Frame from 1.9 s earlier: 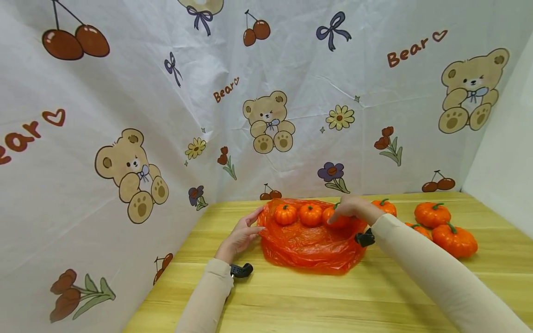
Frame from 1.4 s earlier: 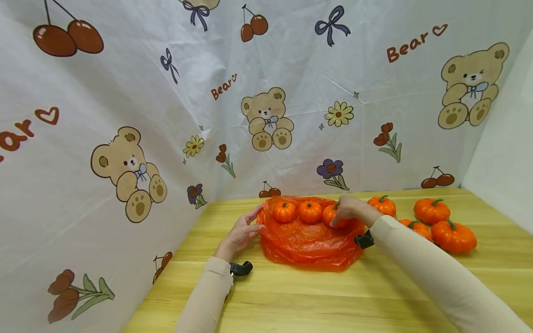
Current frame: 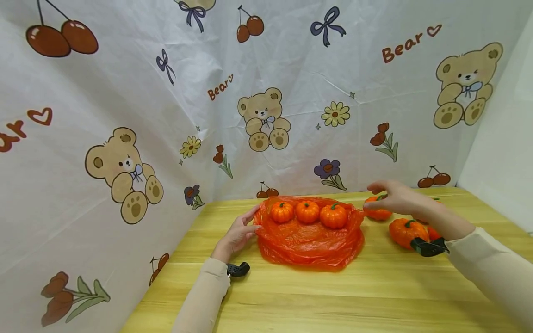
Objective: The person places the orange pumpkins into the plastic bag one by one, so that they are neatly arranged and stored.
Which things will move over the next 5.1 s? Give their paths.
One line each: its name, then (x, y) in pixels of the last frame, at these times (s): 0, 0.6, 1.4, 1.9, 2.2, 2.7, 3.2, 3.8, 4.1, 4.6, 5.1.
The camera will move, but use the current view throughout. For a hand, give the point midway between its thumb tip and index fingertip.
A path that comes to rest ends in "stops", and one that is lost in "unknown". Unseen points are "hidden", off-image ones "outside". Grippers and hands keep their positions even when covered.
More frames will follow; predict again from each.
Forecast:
small orange pumpkin: (436, 233) (436, 233) (436, 233) (436, 233) (436, 233) (450, 237) (449, 236) (445, 222) (434, 213) (411, 205) (386, 202)
right hand: (369, 199) (389, 203) (437, 210) (447, 221) (449, 225) (448, 230) (451, 232) (444, 219) (430, 211) (408, 203) (383, 201)

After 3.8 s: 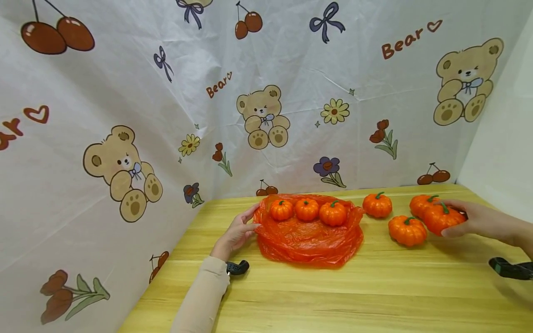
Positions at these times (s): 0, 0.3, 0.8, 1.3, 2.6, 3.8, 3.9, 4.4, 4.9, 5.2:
small orange pumpkin: (444, 219) (432, 211) (408, 202) (384, 199) (331, 202) (287, 209) (286, 210) (284, 219) (284, 224) (283, 225)
right hand: (443, 216) (430, 208) (407, 200) (382, 199) (332, 201) (293, 211) (292, 212) (288, 219) (292, 227) (294, 227)

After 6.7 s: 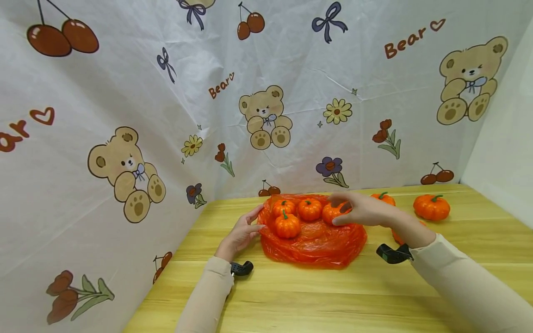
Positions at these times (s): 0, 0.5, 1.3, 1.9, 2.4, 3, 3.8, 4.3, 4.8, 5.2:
small orange pumpkin: (402, 235) (402, 235) (402, 235) (402, 235) (410, 232) (406, 228) (390, 212) (368, 202) (348, 202) (334, 202)
right hand: (333, 213) (361, 210) (402, 211) (413, 222) (416, 230) (415, 228) (398, 211) (375, 202) (354, 202) (340, 205)

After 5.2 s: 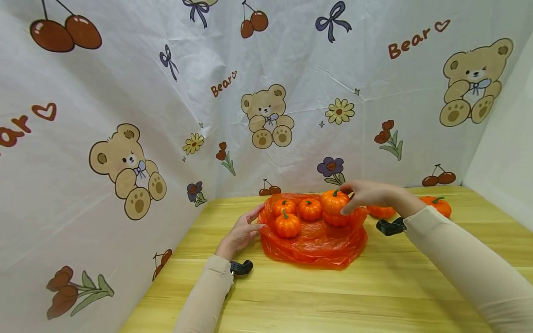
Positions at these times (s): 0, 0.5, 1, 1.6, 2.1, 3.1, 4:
small orange pumpkin: (335, 203) (320, 209) (314, 219) (312, 225) stops
right hand: (342, 206) (327, 212) (322, 223) (320, 223) (324, 216) (368, 196) (424, 185)

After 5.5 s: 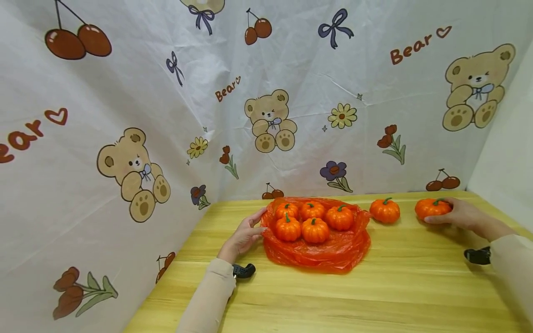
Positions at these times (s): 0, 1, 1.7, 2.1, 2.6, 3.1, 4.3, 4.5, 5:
small orange pumpkin: (433, 210) (421, 202) (390, 205) (371, 207) (353, 211) (343, 221) (340, 229) stops
right hand: (440, 210) (427, 202) (391, 207) (373, 209) (356, 215) (348, 223) (352, 232) (353, 229) (356, 215)

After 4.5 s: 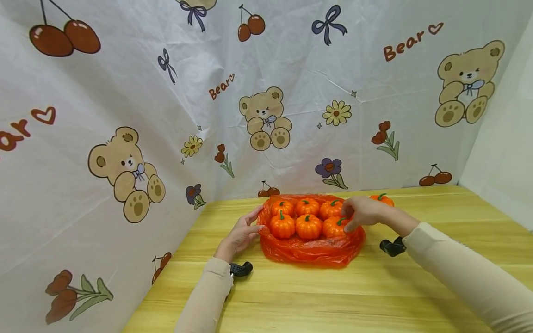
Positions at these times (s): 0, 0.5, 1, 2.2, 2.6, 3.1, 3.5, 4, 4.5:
small orange pumpkin: (381, 202) (381, 202) (381, 202) (377, 205) (378, 204) (381, 197) (373, 194) (355, 197) (334, 206)
right hand: (349, 226) (351, 212) (366, 197) (385, 201) (389, 205) (389, 196) (379, 195) (359, 198) (337, 208)

